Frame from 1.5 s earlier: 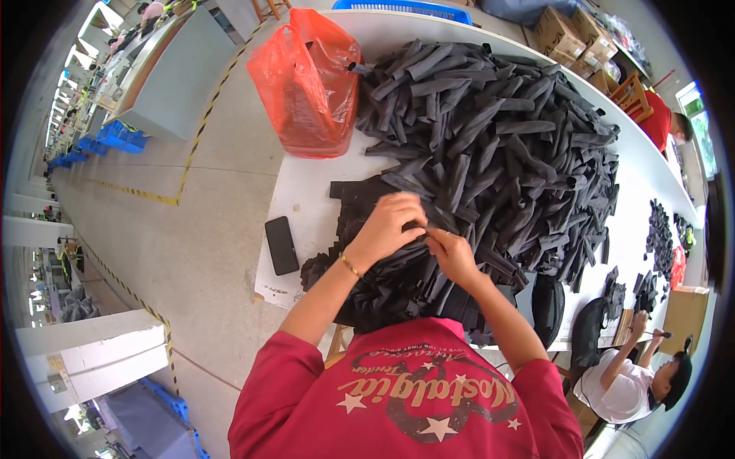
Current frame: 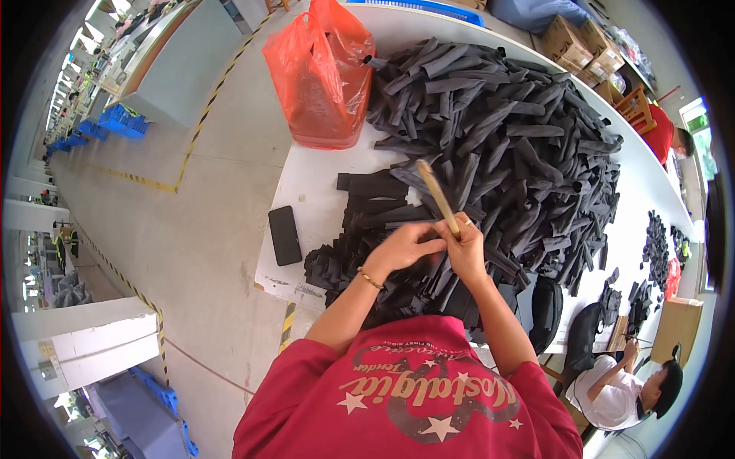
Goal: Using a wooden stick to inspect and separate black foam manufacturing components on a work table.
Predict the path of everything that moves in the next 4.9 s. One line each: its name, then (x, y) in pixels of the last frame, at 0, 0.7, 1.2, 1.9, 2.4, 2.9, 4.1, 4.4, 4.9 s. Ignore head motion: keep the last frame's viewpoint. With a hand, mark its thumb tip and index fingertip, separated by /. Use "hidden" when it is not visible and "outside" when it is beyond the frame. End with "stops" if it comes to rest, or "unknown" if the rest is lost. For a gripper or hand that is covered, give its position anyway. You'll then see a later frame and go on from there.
flat wooden stick: (439, 199) (467, 145) (442, 207) (445, 225) (404, 228) (408, 256) (529, 130) (496, 116) (445, 206)
black foam sleeve: hidden (389, 193) (395, 195) (392, 201) (405, 230) (392, 229) (465, 201) hidden hidden
left hand: (439, 233)/(437, 232) (393, 198)/(391, 192) (393, 194)/(391, 191) (390, 202)/(389, 199) (383, 201)/(369, 182) (379, 201)/(391, 205) (445, 238)/(445, 254) (401, 196)/(398, 195) (388, 197)/(386, 192)
right hand: (443, 222)/(445, 226) (487, 176)/(489, 173) (475, 222)/(473, 214) (484, 245)/(483, 236) (438, 256)/(431, 242) (419, 269)/(419, 269) (497, 159)/(490, 164) (502, 151)/(506, 149) (478, 227)/(476, 219)

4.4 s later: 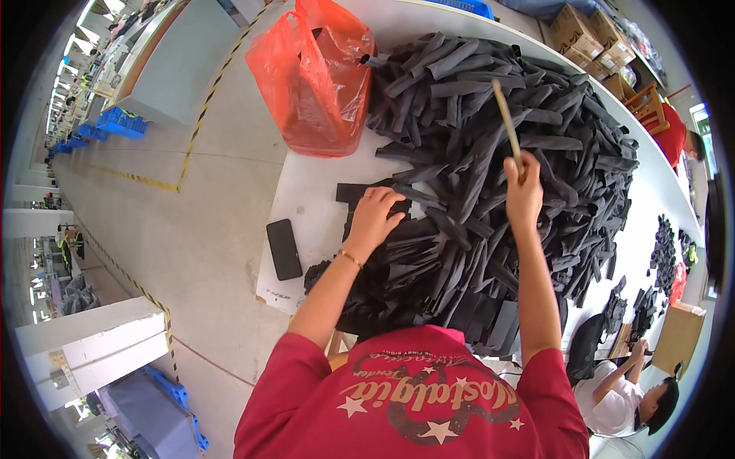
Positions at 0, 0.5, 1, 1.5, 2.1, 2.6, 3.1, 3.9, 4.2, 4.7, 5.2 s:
flat wooden stick: (508, 124) (450, 220) (443, 237) (396, 242) (423, 291) (430, 293) (414, 253) (521, 124) (491, 155) (450, 229) (412, 235)
black foam sleeve: (393, 204) (394, 200) (402, 220) (400, 248) (401, 255) (412, 260) (421, 272) hidden hidden hidden hidden
black foam sleeve: hidden hidden hidden hidden hidden hidden hidden (391, 196) (389, 198) (380, 207) (415, 241)
left hand: (402, 211)/(399, 209) (390, 207)/(388, 201) (408, 228)/(409, 220) (391, 234)/(403, 232) (394, 223)/(400, 237) (400, 230)/(418, 242) (382, 217)/(393, 231) (389, 202)/(385, 203) (384, 195)/(381, 192) (369, 205)/(367, 203) (405, 225)/(397, 206)
right hand: (513, 163)/(517, 161) (484, 243)/(483, 235) (464, 252)/(462, 239) (420, 277)/(417, 267) (439, 321)/(442, 320) (448, 321)/(451, 323) (432, 290)/(442, 285) (505, 155)/(521, 155) (497, 198)/(509, 186) (486, 250)/(483, 237) (439, 265)/(436, 252)

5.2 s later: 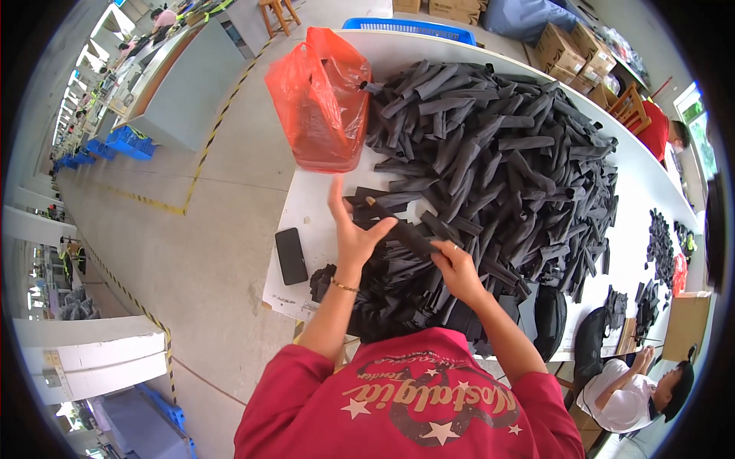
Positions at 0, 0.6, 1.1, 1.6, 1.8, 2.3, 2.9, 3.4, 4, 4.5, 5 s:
flat wooden stick: (404, 232) (407, 272) (453, 262) (431, 180) (467, 136) (384, 182) (436, 171) (425, 228) (390, 232) (407, 277) (413, 230)
black foam sleeve: (407, 234) (387, 242) (389, 250) (435, 239) (441, 222) hidden hidden hidden hidden hidden hidden
black foam sleeve: hidden hidden (388, 199) (388, 199) (388, 199) (389, 196) (407, 201) (394, 193) stops
black foam sleeve: hidden hidden hidden hidden hidden hidden hidden (380, 207) (389, 233) (379, 235) (408, 247)
left hand: (396, 217)/(388, 201) (376, 215)/(387, 222) (340, 208)/(356, 212) (432, 252)/(428, 267) (416, 255)/(412, 270) (373, 196)/(373, 187) (391, 209)/(388, 196) (378, 200)/(377, 197) (385, 221)/(394, 217) (372, 206)/(379, 211) (380, 215)/(390, 218)
right hand: (431, 257)/(427, 246) (424, 301)/(425, 300) (442, 314)/(454, 296) (447, 220)/(452, 222) (474, 178)/(478, 180) (410, 198)/(409, 191) (447, 202)/(450, 193) (459, 253)/(455, 241) (416, 263)/(412, 253) (427, 305)/(428, 304) (423, 260)/(427, 255)

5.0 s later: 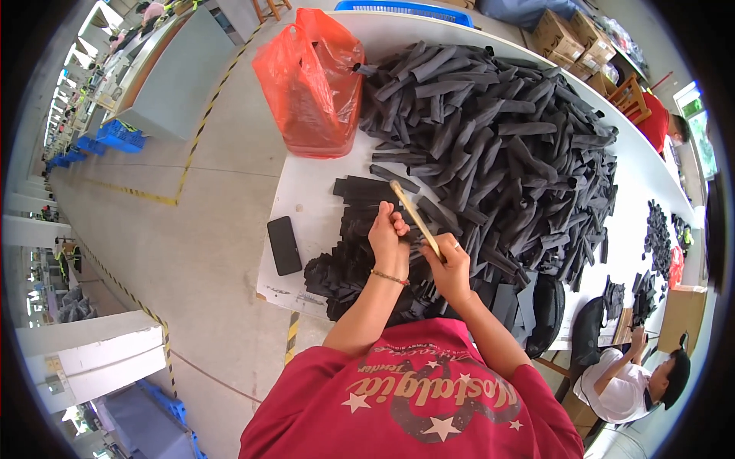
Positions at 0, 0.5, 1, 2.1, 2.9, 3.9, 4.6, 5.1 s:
flat wooden stick: (416, 218) (485, 136) (457, 134) (436, 211) (396, 227) (418, 233) (401, 198) (392, 200)
black foam sleeve: (410, 235) (441, 204) hidden hidden hidden hidden hidden hidden
black foam sleeve: hidden hidden (385, 203) (391, 193) (393, 225) (361, 189) (393, 196) (391, 206)
left hand: (381, 201)/(391, 205) (432, 233)/(433, 247) (386, 191)/(385, 187) (390, 189)/(390, 187) (382, 200)/(390, 204) (346, 172)/(357, 169) (390, 194)/(401, 196) (382, 184)/(394, 185)
right hand: (425, 250)/(429, 244) (460, 182)/(459, 186) (466, 167)/(475, 163) (468, 233)/(469, 224) (417, 264)/(418, 262) (450, 270)/(453, 265) (417, 237)/(422, 235) (413, 242)/(418, 243)

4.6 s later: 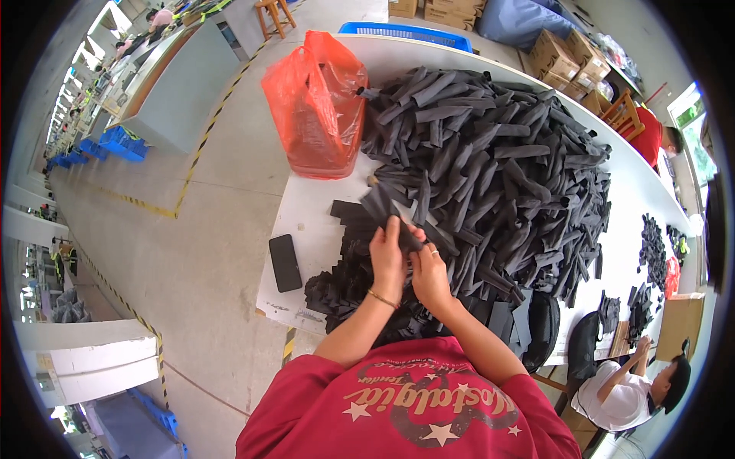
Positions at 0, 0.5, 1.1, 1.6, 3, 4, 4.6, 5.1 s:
flat wooden stick: (399, 218) (390, 221) (427, 300) (431, 223) (428, 225) (404, 282) (423, 285) (430, 285)
black foam sleeve: (392, 217) (389, 226) (389, 243) (430, 248) hidden hidden hidden hidden
black foam sleeve: hidden hidden hidden hidden (378, 215) (377, 245) (406, 251) (406, 239)
left hand: (389, 215)/(399, 217) (381, 205)/(392, 206) (367, 199)/(381, 201) (436, 236)/(435, 235) (380, 214)/(379, 210) (369, 218)/(378, 220) (394, 224)/(413, 233) (392, 216)/(409, 221)
right hand: (415, 256)/(419, 254) (410, 260)/(415, 262) (450, 336)/(457, 332) (437, 248)/(439, 246) (464, 240)/(461, 231) (418, 302)/(418, 301) (440, 311)/(442, 311) (449, 319)/(451, 318)

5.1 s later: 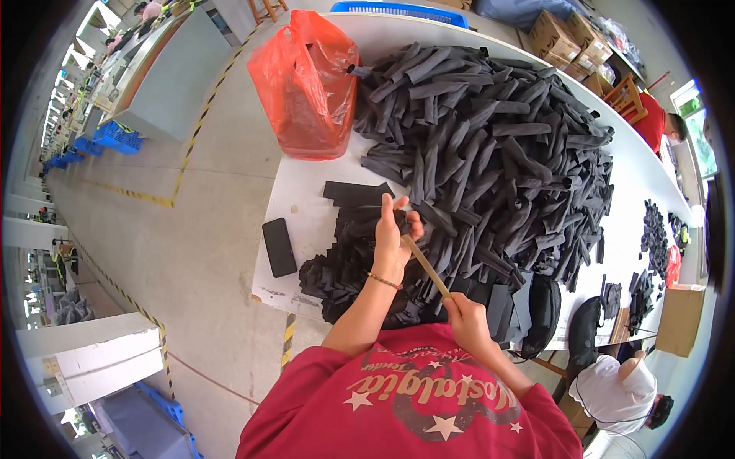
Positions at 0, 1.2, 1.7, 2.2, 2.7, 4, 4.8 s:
flat wooden stick: (427, 267) (445, 131) (427, 150) (419, 211) (374, 227) (414, 303) (445, 124)
black foam sleeve: (402, 219) (413, 198) hidden hidden hidden hidden hidden
black foam sleeve: hidden (360, 195) (371, 202) (370, 194) (377, 229) (370, 249) (416, 193)
left hand: (388, 195)/(405, 200) (413, 229)/(413, 246) (374, 206)/(374, 203) (371, 198)/(369, 195) (363, 206)/(364, 193) (342, 201)/(357, 209) (413, 224)/(412, 241)
right hand: (447, 303)/(449, 302) (429, 169)/(428, 172) (449, 182)/(451, 174) (461, 228)/(456, 218) (411, 251)/(404, 246) (444, 326)/(446, 327) (426, 170)/(428, 174)

